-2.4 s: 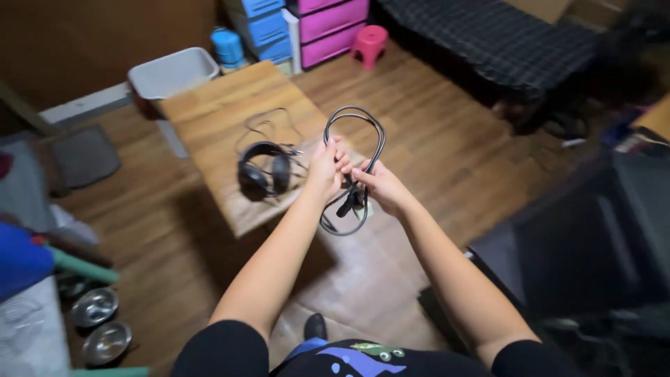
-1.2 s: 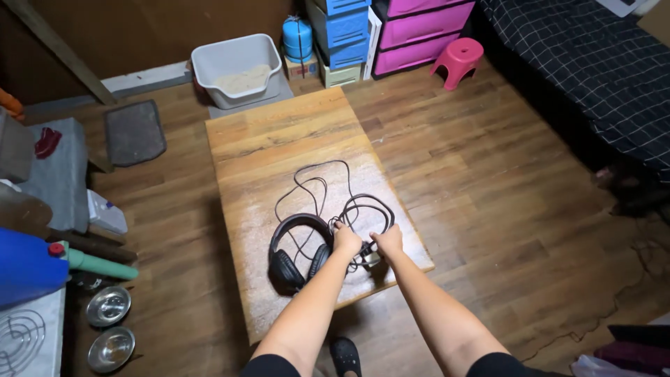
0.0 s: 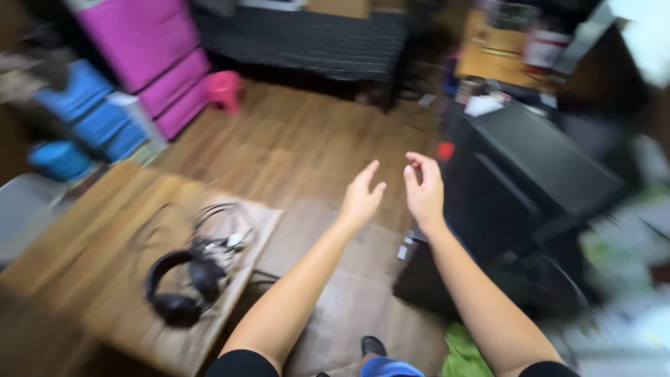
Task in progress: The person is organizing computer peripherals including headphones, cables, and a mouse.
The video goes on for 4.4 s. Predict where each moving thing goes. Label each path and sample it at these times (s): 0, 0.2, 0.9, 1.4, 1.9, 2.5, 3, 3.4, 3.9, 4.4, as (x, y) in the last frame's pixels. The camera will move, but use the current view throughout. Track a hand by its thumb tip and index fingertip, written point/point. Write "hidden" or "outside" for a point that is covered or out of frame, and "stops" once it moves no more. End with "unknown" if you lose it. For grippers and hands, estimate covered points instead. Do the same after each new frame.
black computer tower: (523, 183) (523, 183) (523, 183) (579, 206) (561, 202) (549, 202) (540, 202) (530, 199) (528, 191) (525, 192)
thick black cable: hidden hidden hidden hidden hidden hidden (522, 269) (532, 280) (646, 242) (587, 298)
left hand: (384, 186)/(377, 163) (452, 195)/(445, 162) (536, 215)/(524, 183) (531, 213)/(528, 187) (531, 215)/(527, 188) (532, 237)/(514, 187) (526, 239)/(511, 188) (523, 239)/(508, 187) (536, 235)/(525, 186) (535, 234)/(538, 196)
right hand: (407, 169)/(409, 157) (513, 196)/(522, 181) (597, 244)/(612, 235) (588, 227)/(602, 214) (562, 237)/(578, 220) (575, 231)/(585, 220) (503, 264)/(512, 257) (522, 275)/(531, 265) (635, 242)/(637, 229) (577, 291)/(585, 288)

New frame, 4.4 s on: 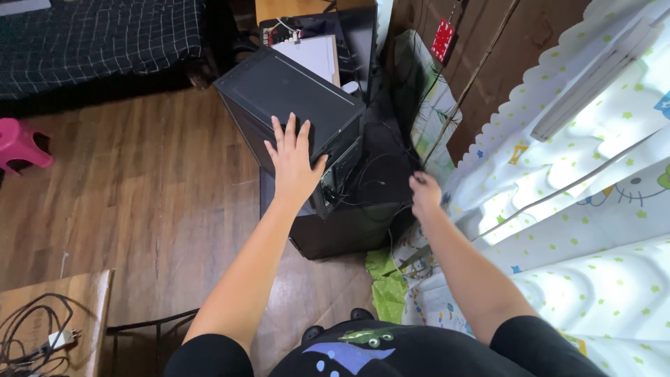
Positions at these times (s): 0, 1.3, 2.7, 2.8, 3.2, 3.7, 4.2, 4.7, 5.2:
thick black cable: (419, 180) (383, 207) (375, 164) (372, 161) (400, 60) (368, 98) (316, 46) (293, 39) (243, 36)
left hand: (325, 159)/(306, 122) (385, 193)/(382, 199) (365, 184)/(365, 183) (363, 185)/(362, 182) (373, 169)/(373, 155) (368, 81)/(381, 86) (243, 48)/(261, 17) outside (219, 36)/(206, 36)
right hand: (410, 178)/(415, 173) (392, 209)/(393, 205) (388, 146)/(385, 140) (381, 145)/(379, 140) (397, 69)/(392, 54) (364, 152)/(363, 138) (391, 143)/(416, 110) (367, 130)/(366, 104) (386, 143)/(385, 128)

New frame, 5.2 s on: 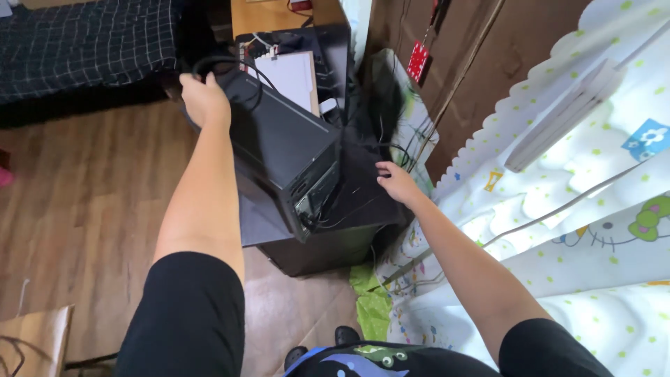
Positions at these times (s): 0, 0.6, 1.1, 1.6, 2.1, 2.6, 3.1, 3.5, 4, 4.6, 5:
black computer tower: (277, 152) (277, 152) (277, 152) (277, 152) (277, 152) (277, 152) (286, 159) (291, 156) (292, 157) (290, 153) (290, 150)
thick black cable: (236, 75) (267, 105) (270, 90) (275, 87) (297, 105) hidden hidden hidden hidden hidden hidden
thin black USB cable: hidden hidden hidden hidden hidden hidden (334, 217) (328, 222) (328, 221) (375, 172) (349, 121)
left hand: (211, 76)/(197, 76) (237, 108)/(234, 94) (249, 97)/(251, 80) (233, 88)/(234, 73) (244, 102)/(240, 85) (238, 104)/(240, 92) (270, 152)/(258, 132) (307, 183)/(299, 162) (307, 180)/(301, 161) (304, 182)/(299, 163) (310, 179)/(303, 158)
right hand: (378, 179)/(377, 163) (337, 123)/(337, 108) (274, 113)/(265, 79) (299, 96)/(291, 91) (326, 126)/(329, 128) (319, 104)/(318, 101) (342, 207)/(345, 205) (323, 222)/(327, 221) (327, 220)/(332, 224) (380, 179)/(375, 183) (355, 117)/(349, 118)

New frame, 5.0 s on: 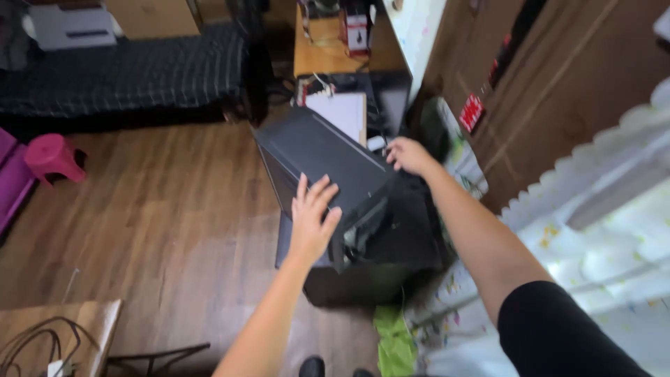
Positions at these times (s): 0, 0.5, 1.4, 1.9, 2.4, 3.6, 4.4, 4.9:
black computer tower: (325, 178) (331, 170) (332, 167) (334, 168) (335, 168) (333, 168) stops
white USB cable: hidden hidden (356, 237) (416, 210) (379, 155) hidden hidden hidden
left hand: (340, 211)/(336, 189) (346, 207)/(341, 183) (356, 208)/(345, 178) (356, 208)/(344, 177) (356, 206)/(346, 176) (358, 206)/(345, 174) (362, 206)/(348, 174) (355, 208)/(342, 174)
right hand: (394, 151)/(388, 150) (389, 137)/(382, 129) (352, 244)/(357, 242) (417, 215)/(422, 213) (402, 166)/(398, 153) (355, 249)/(358, 246) (406, 192)/(409, 194) (411, 164)/(408, 157)

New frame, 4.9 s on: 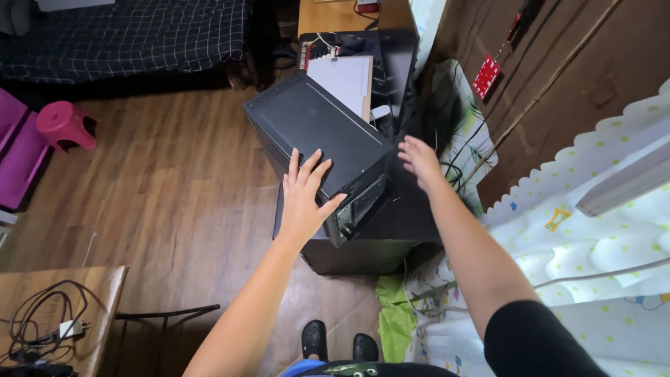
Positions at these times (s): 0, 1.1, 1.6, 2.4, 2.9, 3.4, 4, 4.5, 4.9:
black computer tower: (320, 149) (339, 164) (338, 179) (349, 188) (342, 172) (343, 190) (344, 184) (343, 182) (330, 172)
left hand: (342, 198)/(328, 163) (278, 121)/(270, 117) (270, 147)/(256, 152) (247, 180)/(256, 173) (254, 145)/(273, 133) (276, 184)/(288, 179) (279, 189)/(286, 184) (266, 189)/(274, 183) (230, 206)/(243, 193)
right hand: (407, 145)/(405, 138) (350, 227)/(400, 189) (388, 222)/(416, 175) (445, 179)/(435, 159) (426, 147)/(405, 149) (415, 185)/(401, 184) (416, 194)/(408, 191) (424, 198)/(413, 196) (426, 174)/(407, 171)

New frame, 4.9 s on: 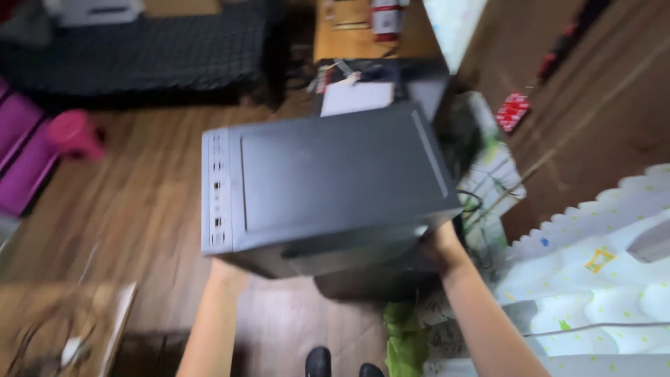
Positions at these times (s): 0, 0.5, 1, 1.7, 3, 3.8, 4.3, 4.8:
black computer tower: (330, 191) (166, 221) outside outside outside outside stops
left hand: (224, 223)/(239, 209) (5, 351)/(54, 304) outside outside outside outside outside (78, 209)/(93, 197)
right hand: (430, 196)/(410, 191) (292, 174)/(276, 181) (34, 227)/(30, 243) outside outside outside (2, 195)/(0, 189) (244, 168)/(252, 155)

